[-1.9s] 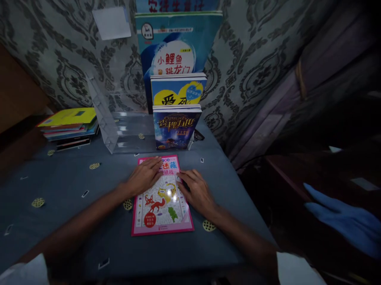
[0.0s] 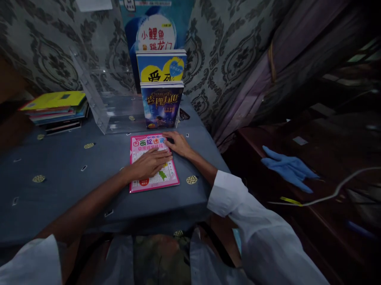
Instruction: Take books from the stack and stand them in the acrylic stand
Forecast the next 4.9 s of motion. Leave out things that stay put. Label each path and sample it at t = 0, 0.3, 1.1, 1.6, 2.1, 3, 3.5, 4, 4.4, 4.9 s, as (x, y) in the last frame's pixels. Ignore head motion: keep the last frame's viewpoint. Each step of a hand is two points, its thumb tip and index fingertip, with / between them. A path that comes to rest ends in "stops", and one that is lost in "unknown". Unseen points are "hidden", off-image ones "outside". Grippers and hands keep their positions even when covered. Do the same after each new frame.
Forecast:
left hand: (165, 165)/(174, 161) (165, 188)/(182, 186) (132, 148)/(138, 143) (126, 197)/(138, 187) (123, 208)/(131, 205) (130, 187)/(137, 174) (162, 146)/(163, 137) (170, 160)/(176, 149) (167, 161)/(174, 152) (142, 161)/(144, 149)
right hand: (164, 141)/(160, 134) (164, 142)/(161, 134) (164, 143)/(160, 139) (163, 143)/(159, 139) (112, 187)/(108, 173) (156, 192)/(153, 173) (158, 190)/(153, 172) (160, 188)/(154, 172) (160, 188)/(155, 175) (169, 172)/(166, 161)

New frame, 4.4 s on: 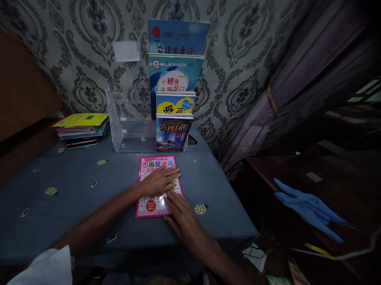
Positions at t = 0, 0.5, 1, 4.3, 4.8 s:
pink picture puzzle book: (159, 185) (160, 185) (160, 183) (129, 70) (129, 73)
left hand: (175, 185)/(181, 176) (150, 182)/(152, 170) (142, 169)/(139, 163) (115, 63)/(117, 61) (113, 63)/(118, 63)
right hand: (166, 215)/(161, 199) (176, 197)/(173, 184) (177, 190)/(173, 182) (137, 52)/(121, 23) (146, 147)/(137, 144)

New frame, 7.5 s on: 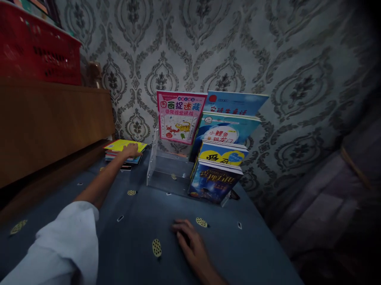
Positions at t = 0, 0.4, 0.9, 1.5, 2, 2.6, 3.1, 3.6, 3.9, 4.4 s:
yellow math workbook: (126, 146) (126, 146) (120, 156) (120, 210) (128, 223) (166, 234) stops
left hand: (143, 155)/(139, 147) (135, 154)/(134, 153) (118, 172)/(123, 167) (108, 201)/(111, 189) (116, 209)/(115, 196) (154, 224)/(148, 211) (155, 222)/(149, 205) (157, 218)/(154, 202) (157, 219)/(163, 207) (163, 221)/(167, 208)
right hand: (178, 232)/(171, 229) (178, 230)/(172, 230) (177, 230)/(171, 228) (175, 231)/(168, 230) (176, 234)/(166, 229) (176, 242)/(168, 230) (173, 243)/(167, 229) (173, 244)/(167, 229) (173, 244)/(166, 229) (167, 234)/(168, 215)

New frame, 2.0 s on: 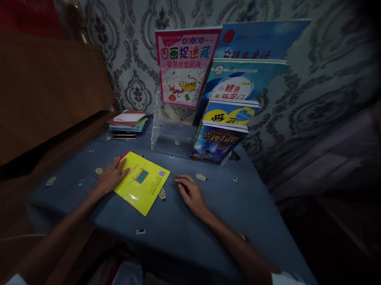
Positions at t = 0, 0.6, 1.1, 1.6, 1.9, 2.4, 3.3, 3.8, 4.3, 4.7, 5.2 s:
yellow math workbook: (139, 180) (174, 186) stops
left hand: (128, 169)/(125, 160) (160, 178)/(155, 169) (161, 177)/(156, 165) (163, 175)/(160, 164) (164, 176)/(169, 167) (169, 176)/(172, 168) (177, 181)/(178, 169) (190, 183)/(191, 173) (157, 177)/(160, 165) (140, 213)/(148, 188) (163, 247)/(177, 210)
right hand: (179, 184)/(171, 181) (179, 189)/(173, 182) (177, 191)/(172, 182) (177, 191)/(172, 181) (177, 191)/(171, 181) (172, 185)/(173, 172) (192, 184)/(192, 173) stops

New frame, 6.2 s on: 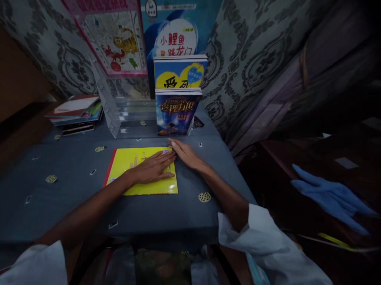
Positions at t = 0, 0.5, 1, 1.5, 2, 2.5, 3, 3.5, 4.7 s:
yellow math workbook: (142, 169) (142, 170) (141, 169) (144, 170) (147, 169) (142, 169) (144, 167) (143, 167) (140, 192)
left hand: (175, 176)/(179, 159) (156, 166)/(157, 152) (126, 162)/(128, 151) (127, 162)/(130, 151) (150, 176)/(148, 157) (136, 207)/(144, 181) (125, 172)/(126, 154) (124, 171)/(127, 155) (139, 226)/(143, 202)
right hand: (171, 141)/(165, 139) (170, 146)/(165, 144) (130, 182)/(126, 168) (156, 160)/(162, 148) stops

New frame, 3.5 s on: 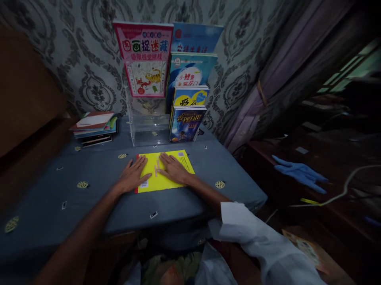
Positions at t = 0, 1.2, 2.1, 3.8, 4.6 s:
yellow math workbook: (164, 169) (168, 189) (181, 150) (169, 175) (169, 175)
left hand: (150, 173)/(148, 160) (173, 219)/(174, 196) (158, 148)/(160, 154) (154, 160)/(154, 154) (157, 160)/(155, 153)
right hand: (159, 168)/(160, 156) (184, 182)/(182, 169) (197, 167)/(190, 166) unknown

